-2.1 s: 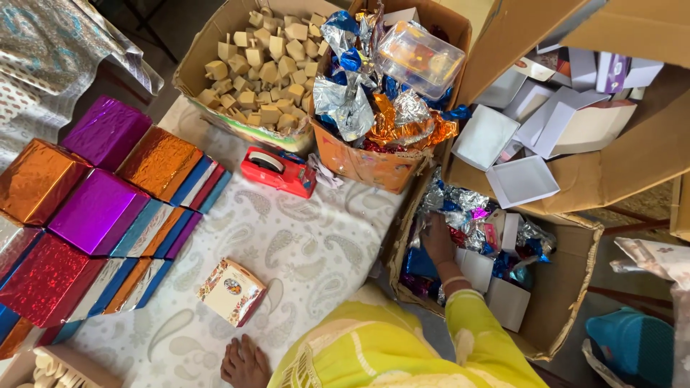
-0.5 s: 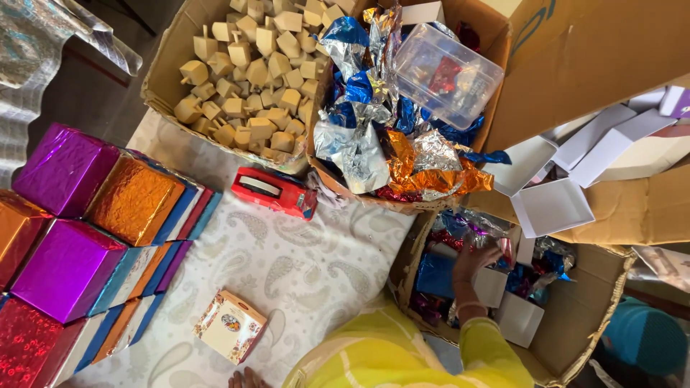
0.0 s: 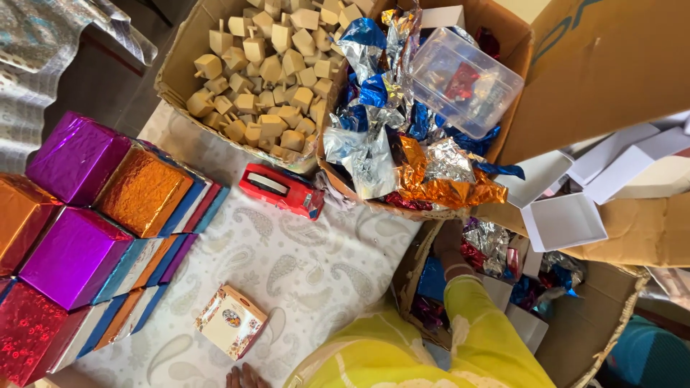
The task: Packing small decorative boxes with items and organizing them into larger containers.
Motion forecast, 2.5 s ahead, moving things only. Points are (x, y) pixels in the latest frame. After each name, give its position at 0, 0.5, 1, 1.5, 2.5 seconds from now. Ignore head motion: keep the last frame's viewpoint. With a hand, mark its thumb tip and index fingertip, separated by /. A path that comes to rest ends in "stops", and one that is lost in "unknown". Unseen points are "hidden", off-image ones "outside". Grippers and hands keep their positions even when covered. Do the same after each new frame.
blue foil-wrapped box: (432, 278) (432, 278) (432, 278) (448, 281) (469, 242)
right hand: (434, 226)/(439, 220) (433, 232)/(438, 230) (471, 231)/(479, 222) (450, 285)/(461, 263) (484, 242)/(510, 241)

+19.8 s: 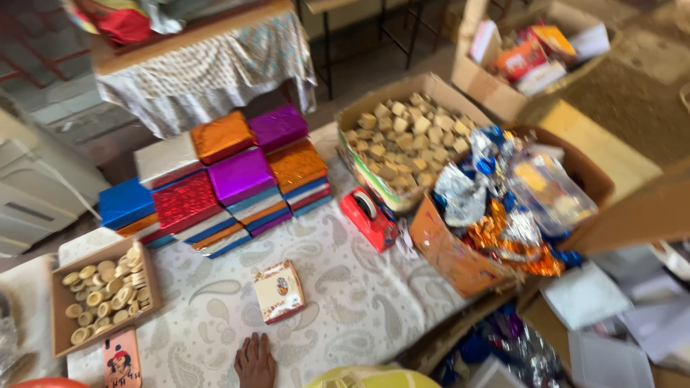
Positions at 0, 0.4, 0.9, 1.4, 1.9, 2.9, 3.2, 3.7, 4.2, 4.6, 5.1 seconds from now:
handful of wooden tops and discs: hidden (468, 380) (468, 380) hidden hidden (482, 382) (484, 382) (491, 386) outside outside (449, 339)

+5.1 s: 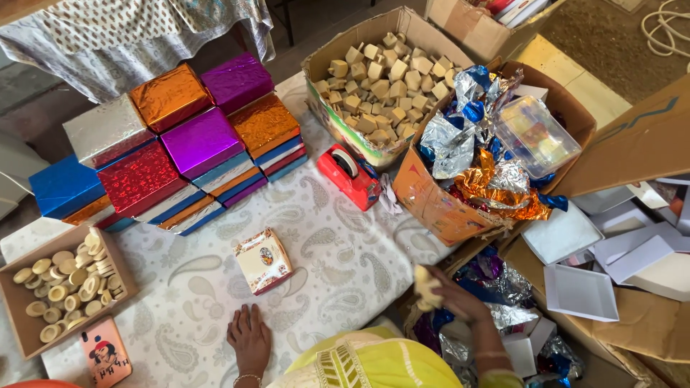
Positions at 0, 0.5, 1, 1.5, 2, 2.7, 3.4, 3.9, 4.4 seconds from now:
cream floral decorative box: (263, 261) (263, 261) (263, 261) (263, 261) (263, 261) (263, 261) (263, 261) (282, 251) (291, 247)
handful of wooden tops and discs: (426, 288) (378, 242) stops
left hand: (263, 324)/(254, 304) (264, 325)/(254, 306) (261, 321)/(251, 303) (259, 322)/(251, 303) (260, 324)/(251, 305) (258, 326)/(250, 307) (267, 309)/(265, 296) (328, 276)/(329, 270) (390, 304)/(400, 296)
right hand: (432, 289)/(423, 266) (376, 254)/(389, 224) (482, 297)/(476, 298) (475, 324)/(476, 322) (454, 301)/(462, 301) (460, 314)/(476, 302) (455, 311)/(472, 305) (460, 312)/(466, 306) (480, 296)/(477, 295)

